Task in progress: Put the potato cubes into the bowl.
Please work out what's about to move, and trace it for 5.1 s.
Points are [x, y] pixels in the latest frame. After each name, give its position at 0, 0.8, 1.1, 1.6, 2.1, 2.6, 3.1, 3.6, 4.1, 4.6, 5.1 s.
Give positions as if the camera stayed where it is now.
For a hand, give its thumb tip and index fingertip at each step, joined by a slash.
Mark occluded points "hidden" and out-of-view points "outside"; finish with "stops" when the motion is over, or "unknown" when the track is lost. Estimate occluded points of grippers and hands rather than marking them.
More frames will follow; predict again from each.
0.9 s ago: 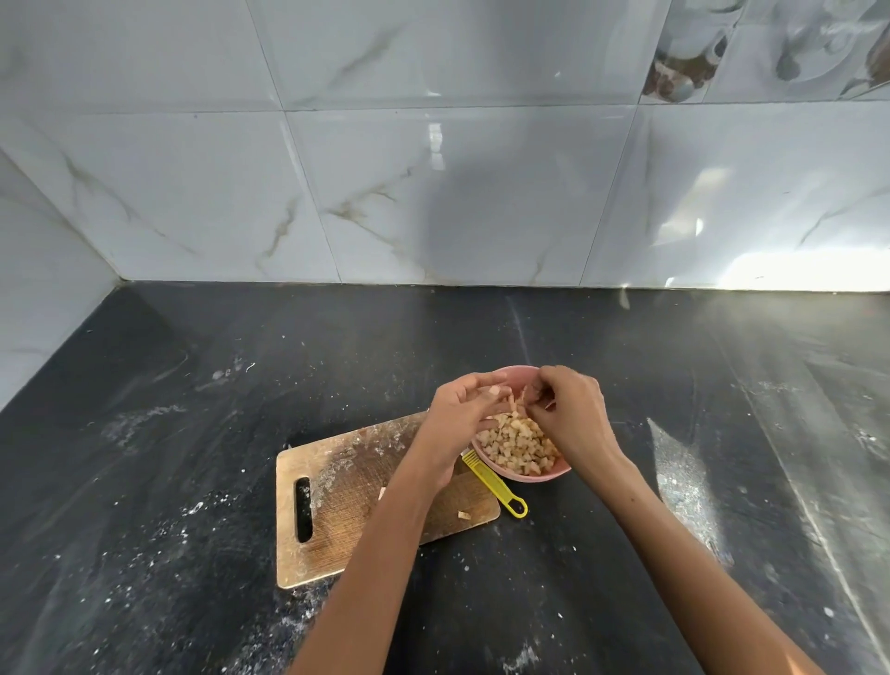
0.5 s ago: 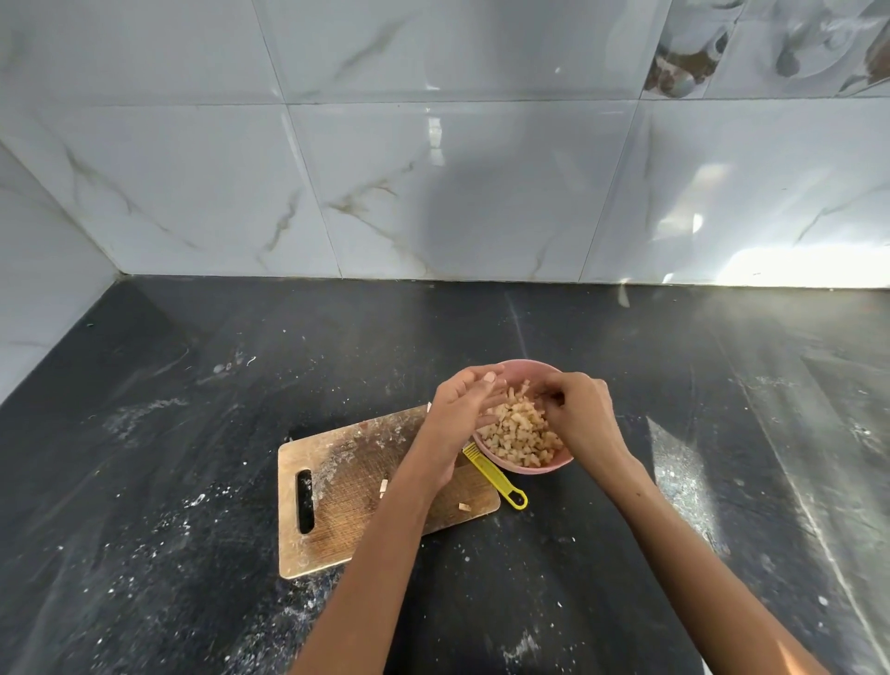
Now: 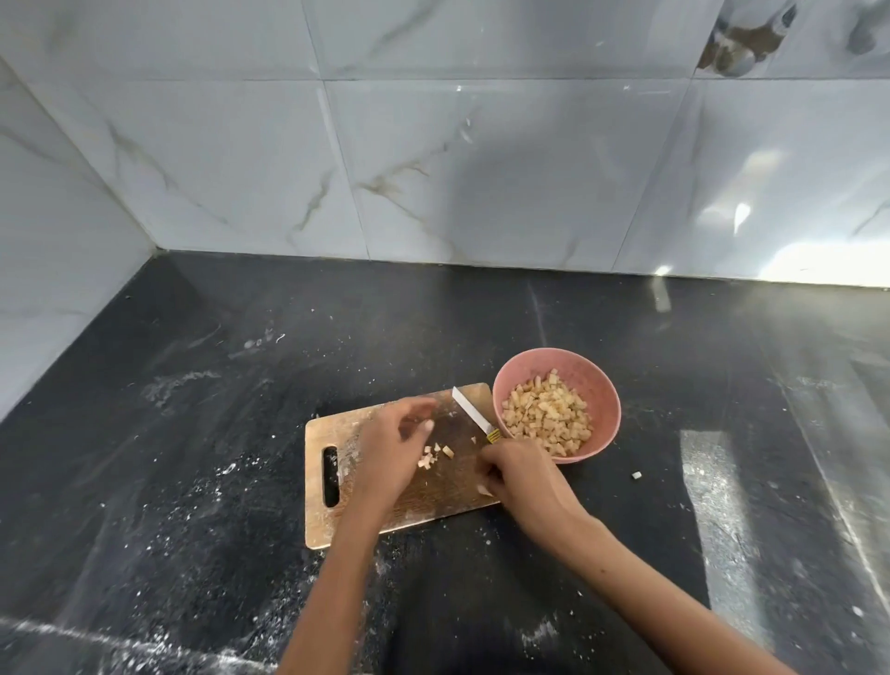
small bunch of potato cubes: [434, 454] [410, 465] [423, 476] [434, 459] [549, 414] hidden hidden hidden hidden hidden hidden
pinch of potato cubes: hidden hidden hidden [434, 481] [446, 461] [425, 456] [402, 450] [401, 452] [442, 416] [529, 386] hidden
potato cube: hidden hidden hidden hidden hidden hidden [434, 456] [473, 423] [519, 385] hidden hidden
left hand: [428, 423]/[438, 402] [388, 456]/[401, 434] [401, 478]/[403, 440] [450, 496]/[422, 432] [448, 457]/[450, 432] [450, 450]/[446, 445] [399, 444]/[400, 444] [400, 447]/[400, 444] [438, 412]/[439, 408] [524, 386]/[531, 375] [506, 391]/[517, 374]
right hand: [492, 476]/[486, 482] [422, 477]/[416, 426] [450, 483]/[433, 469] [437, 444]/[428, 433] [547, 398]/[537, 387] [553, 392]/[535, 384] [427, 480]/[431, 438] [452, 458]/[439, 451] [515, 382]/[510, 374] [532, 396]/[533, 384] [570, 387]/[558, 384]

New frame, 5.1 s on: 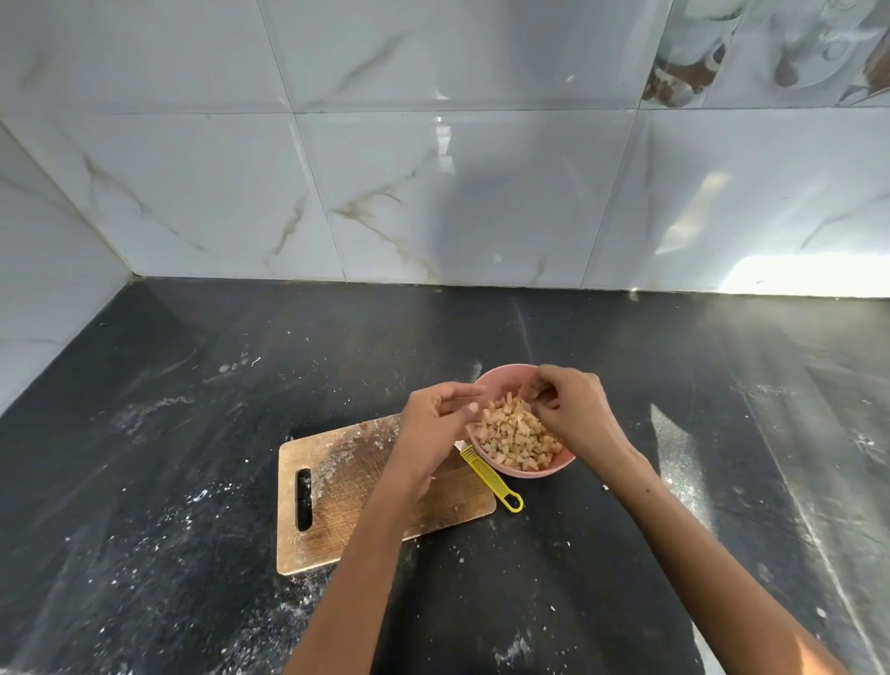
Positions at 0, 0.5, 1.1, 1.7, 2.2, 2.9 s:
yellow-handled knife: [470, 457] [470, 457] [470, 457] [470, 457] [470, 457] [442, 469]
potato cube: [406, 499] [406, 502] [463, 449] [527, 389] hidden hidden
left hand: [473, 408]/[484, 390] [364, 469]/[374, 453] [384, 476]/[394, 460] [430, 458]/[423, 440] [488, 477]/[473, 446] [466, 506]/[449, 438]
right hand: [536, 401]/[524, 399] [412, 494]/[402, 486] [423, 483]/[418, 479] [548, 381]/[528, 379] [508, 413]/[510, 390] [491, 404]/[505, 360]

